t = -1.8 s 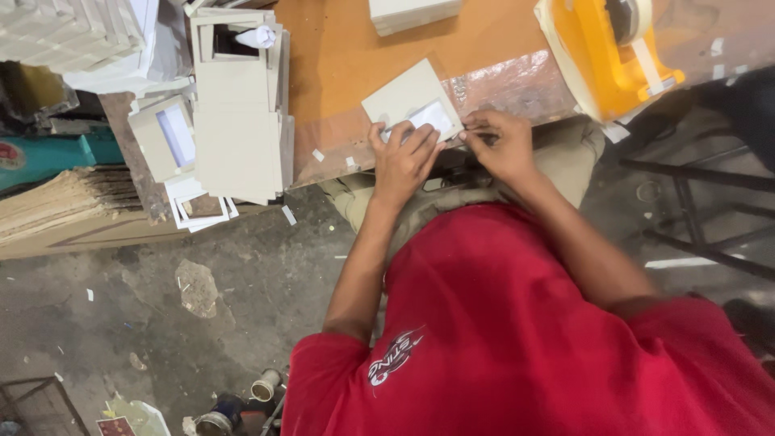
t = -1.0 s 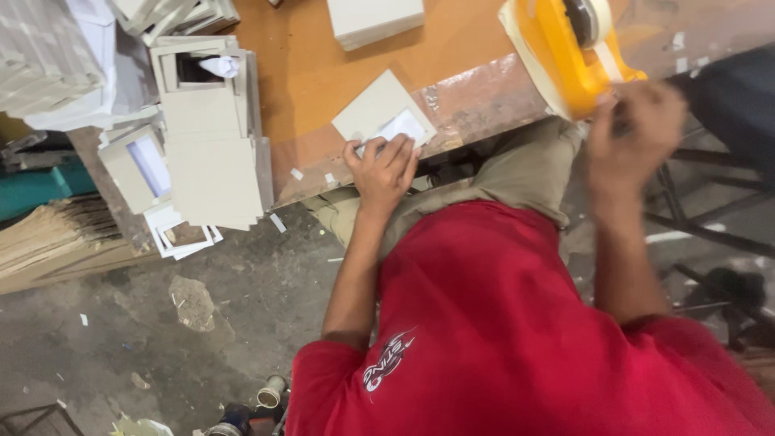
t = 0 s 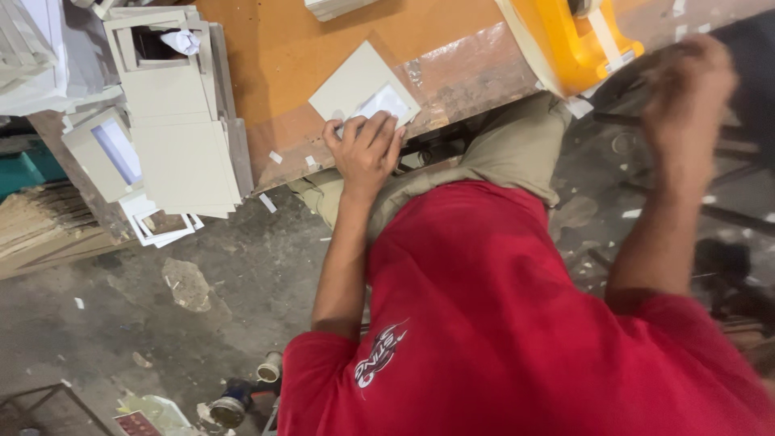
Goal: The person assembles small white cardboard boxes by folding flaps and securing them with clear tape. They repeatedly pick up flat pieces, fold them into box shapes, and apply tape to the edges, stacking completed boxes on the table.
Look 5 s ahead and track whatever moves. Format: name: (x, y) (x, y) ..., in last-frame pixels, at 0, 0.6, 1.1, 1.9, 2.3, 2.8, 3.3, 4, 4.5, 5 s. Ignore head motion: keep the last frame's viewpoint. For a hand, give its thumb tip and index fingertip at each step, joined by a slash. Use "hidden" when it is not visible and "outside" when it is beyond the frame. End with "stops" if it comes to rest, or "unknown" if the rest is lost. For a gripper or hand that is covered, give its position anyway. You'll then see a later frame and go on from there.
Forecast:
folded cardboard box with window: (364, 90) (362, 86) (362, 90) (355, 86) (356, 86) (352, 83) stops
small piece of tape: hidden hidden hidden (585, 108) (417, 148) (397, 123) (392, 119) stops
small piece of tape: hidden hidden (688, 18) (696, 59) (535, 61) (401, 63) (402, 50) (394, 55) (399, 59) hidden
left hand: (400, 129)/(391, 121) (399, 123)/(390, 114) (398, 125)/(390, 115) (393, 127)/(384, 115) (390, 132)/(383, 118) (381, 132)/(369, 122) (381, 130)/(367, 120) (380, 131)/(368, 120) (380, 130)/(375, 115) (384, 126)/(377, 119)
right hand: (655, 74)/(653, 67) (621, 40)/outside (626, 62)/(679, 10) (587, 99)/(679, 53) (424, 144)/(436, 71) (403, 118)/(403, 56) (401, 111)/(406, 45) (392, 114)/(395, 48) (399, 116)/(404, 53) (400, 120)/(396, 61)

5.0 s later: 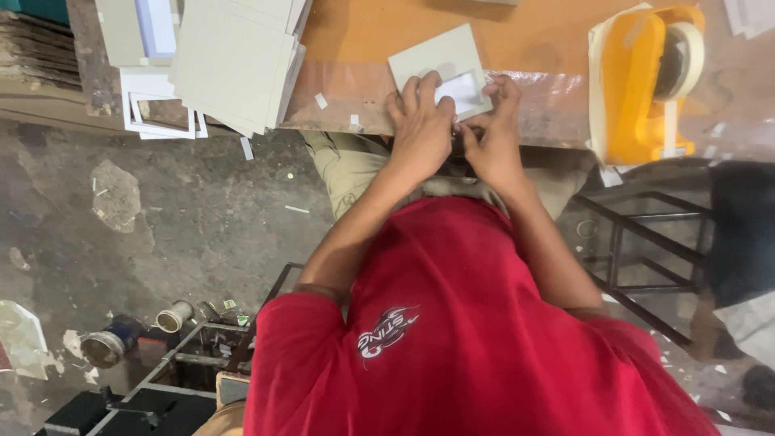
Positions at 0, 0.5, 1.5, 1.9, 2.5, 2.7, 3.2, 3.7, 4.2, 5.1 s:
folded cardboard box with window: (440, 75) (446, 76) (443, 93) (438, 122) (436, 128) (443, 136) (441, 76) (436, 67) (432, 64) (444, 64)
small piece of tape: (457, 127) (455, 126) (466, 155) (475, 184) hidden hidden hidden hidden hidden hidden
small piece of tape: hidden hidden hidden (585, 142) (534, 66) (523, 54) (490, 110) (474, 92) (461, 105) (456, 102)
left hand: (450, 126)/(447, 117) (441, 130)/(442, 47) (446, 156)/(417, 96) (456, 178)/(394, 130) (430, 192)/(406, 102) (407, 179)/(442, 113) (424, 93)/(420, 63) (457, 121)/(430, 68) (446, 121)/(429, 68) (443, 120)/(434, 33)
right hand: (464, 128)/(496, 76) (462, 125)/(497, 70) (471, 156)/(555, 111) (480, 167)/(581, 132) (506, 94)/(541, 58) (490, 99)/(526, 58) (487, 112)/(502, 97) (476, 103)/(477, 98) (459, 105)/(467, 101) (455, 99)/(491, 84)

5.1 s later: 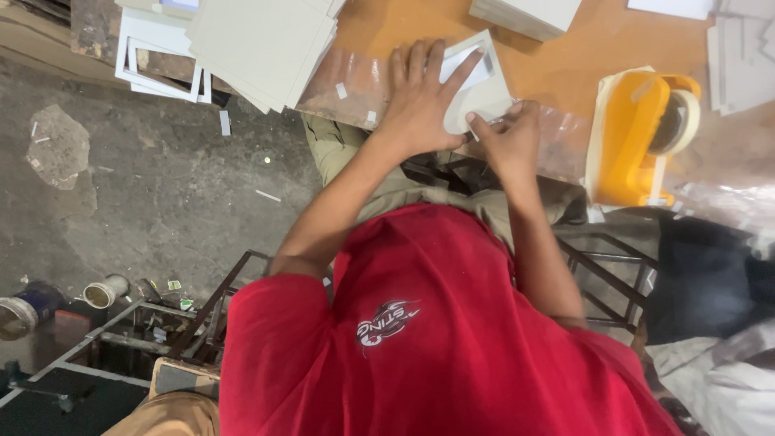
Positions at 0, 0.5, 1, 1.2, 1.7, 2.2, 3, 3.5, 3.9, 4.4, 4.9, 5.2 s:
folded cardboard box with window: (470, 82) (472, 101) (489, 162) (473, 128) (453, 71) (447, 69) stops
small piece of tape: (472, 121) (474, 151) hidden hidden hidden hidden hidden hidden hidden hidden hidden hidden
small piece of tape: hidden hidden hidden hidden hidden hidden hidden hidden (717, 200) (703, 194) (677, 202) (709, 241)
left hand: (459, 135)/(474, 51) (465, 163)/(461, 74) (456, 220)/(491, 118) (424, 165)/(489, 99) (439, 63)/(476, 31) (433, 86)/(430, 68) (429, 87)/(429, 72) (428, 89)/(428, 75) (427, 88)/(427, 75) (428, 89)/(427, 75) (428, 90)/(428, 77) (436, 96)/(430, 73)
right hand: (472, 118)/(508, 110) (479, 156)/(520, 129) (525, 167)/(563, 171) (530, 149)/(545, 138) (666, 179)/(666, 179) (678, 200)/(675, 197) (650, 215)/(680, 216) (643, 212)/(671, 217) (685, 212)/(684, 207) (676, 203)/(667, 203) (639, 218)/(638, 222) (668, 236)/(661, 238)

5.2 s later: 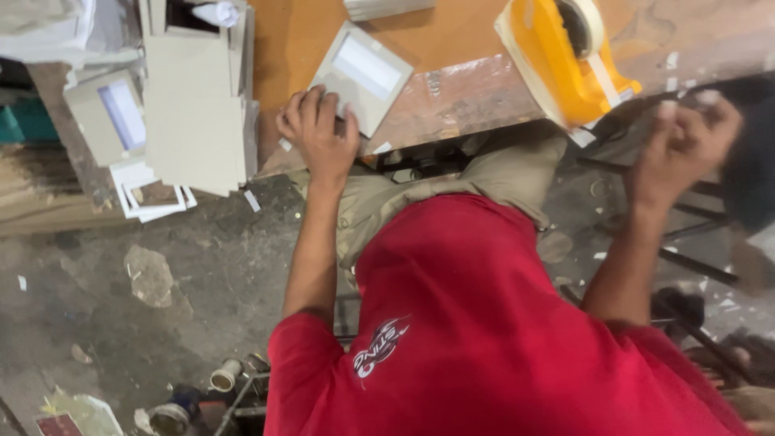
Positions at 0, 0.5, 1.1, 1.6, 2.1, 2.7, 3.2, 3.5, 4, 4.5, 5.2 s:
folded cardboard box with window: (362, 78) (362, 78) (362, 78) (362, 78) (362, 74) (365, 77) (357, 84) (352, 91) (363, 95) (373, 116) (403, 142)
small piece of tape: (707, 98) (443, 115) (428, 121) (428, 88) (407, 77) (401, 91) hidden hidden hidden hidden hidden
small piece of tape: (667, 110) (432, 148) (418, 169) (416, 123) (391, 104) (385, 113) (386, 122) (399, 136) (395, 143) (405, 169) hidden
left hand: (352, 110)/(335, 95) (403, 147)/(385, 123) (407, 169)/(403, 161) (373, 126)/(333, 96) (379, 121)/(318, 68) (372, 128)/(345, 115) (373, 140)/(325, 135) (375, 151)/(279, 143) (389, 155)/(283, 136) (392, 178)/(278, 165) (421, 215)/(310, 184)
right hand: (659, 115)/(654, 119) (436, 157)/(433, 148) (424, 167)/(423, 145) (417, 125)/(416, 126) (390, 104)/(393, 106) (388, 113)/(389, 117) (387, 121)/(379, 113) (402, 135)/(389, 124) (402, 147)/(405, 143) (409, 174)/(412, 163) (425, 207)/(409, 175)

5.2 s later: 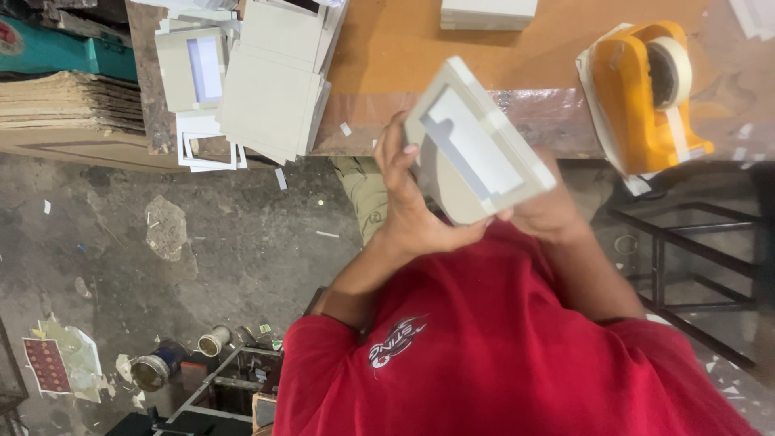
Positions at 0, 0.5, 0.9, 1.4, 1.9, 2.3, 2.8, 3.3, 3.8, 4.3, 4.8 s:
folded cardboard box with window: (476, 143) (504, 217) (502, 104) (452, 115) (444, 116) (450, 127) (454, 133) (489, 166) (460, 145) (462, 172) (478, 185)
small piece of tape: hidden (504, 116) (575, 88) (540, 124) (496, 154) (487, 159) (486, 162) hidden hidden hidden hidden
left hand: (488, 209)/(415, 146) (454, 246)/(502, 189) (436, 150)/(420, 93) (425, 150)/(425, 121) (410, 150)/(411, 117) (412, 162)/(415, 127) (418, 177)/(419, 142) (441, 216)/(446, 175) (423, 197)/(418, 154) (421, 218)/(423, 167) (419, 219)/(427, 179)
right hand: (495, 202)/(484, 171) (558, 158)/(520, 112) (547, 134)/(582, 88) (538, 129)/(544, 107) (512, 152)/(557, 102) (490, 157)/(533, 85) (490, 161)/(522, 95) (482, 168)/(517, 103) (482, 174)/(500, 120) (489, 190)/(486, 165) (506, 193)/(510, 169)

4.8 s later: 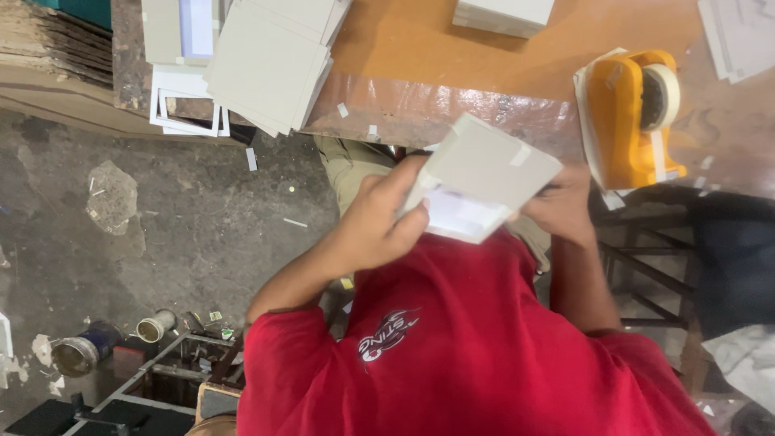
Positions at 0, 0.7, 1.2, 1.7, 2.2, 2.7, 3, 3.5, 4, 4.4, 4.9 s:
folded cardboard box with window: (482, 179) (393, 69) (500, 0) outside outside outside stops
flat cardboard box blank with window: (274, 51) (274, 51) (274, 51) (274, 51) (274, 51) (274, 51) (274, 51) (253, 20) outside (473, 79) (436, 98)
left hand: (425, 203)/(440, 163) (372, 108)/(342, 66) (457, 18)/outside (571, 27)/outside (559, 13)/outside (532, 36)/outside (332, 53)/outside (306, 85)/outside (366, 120)/(249, 35) (466, 161)/(416, 93) (419, 117)/(428, 108)
right hand: (502, 193)/(509, 171) (490, 158)/(496, 149) (494, 162)/(500, 158) (492, 157)/(498, 154) (491, 156)/(495, 154) (486, 159)/(491, 154) (485, 160)/(490, 153) (486, 161)/(491, 155) (484, 171)/(480, 157) (466, 169)/(463, 149) (487, 138)/(506, 110)

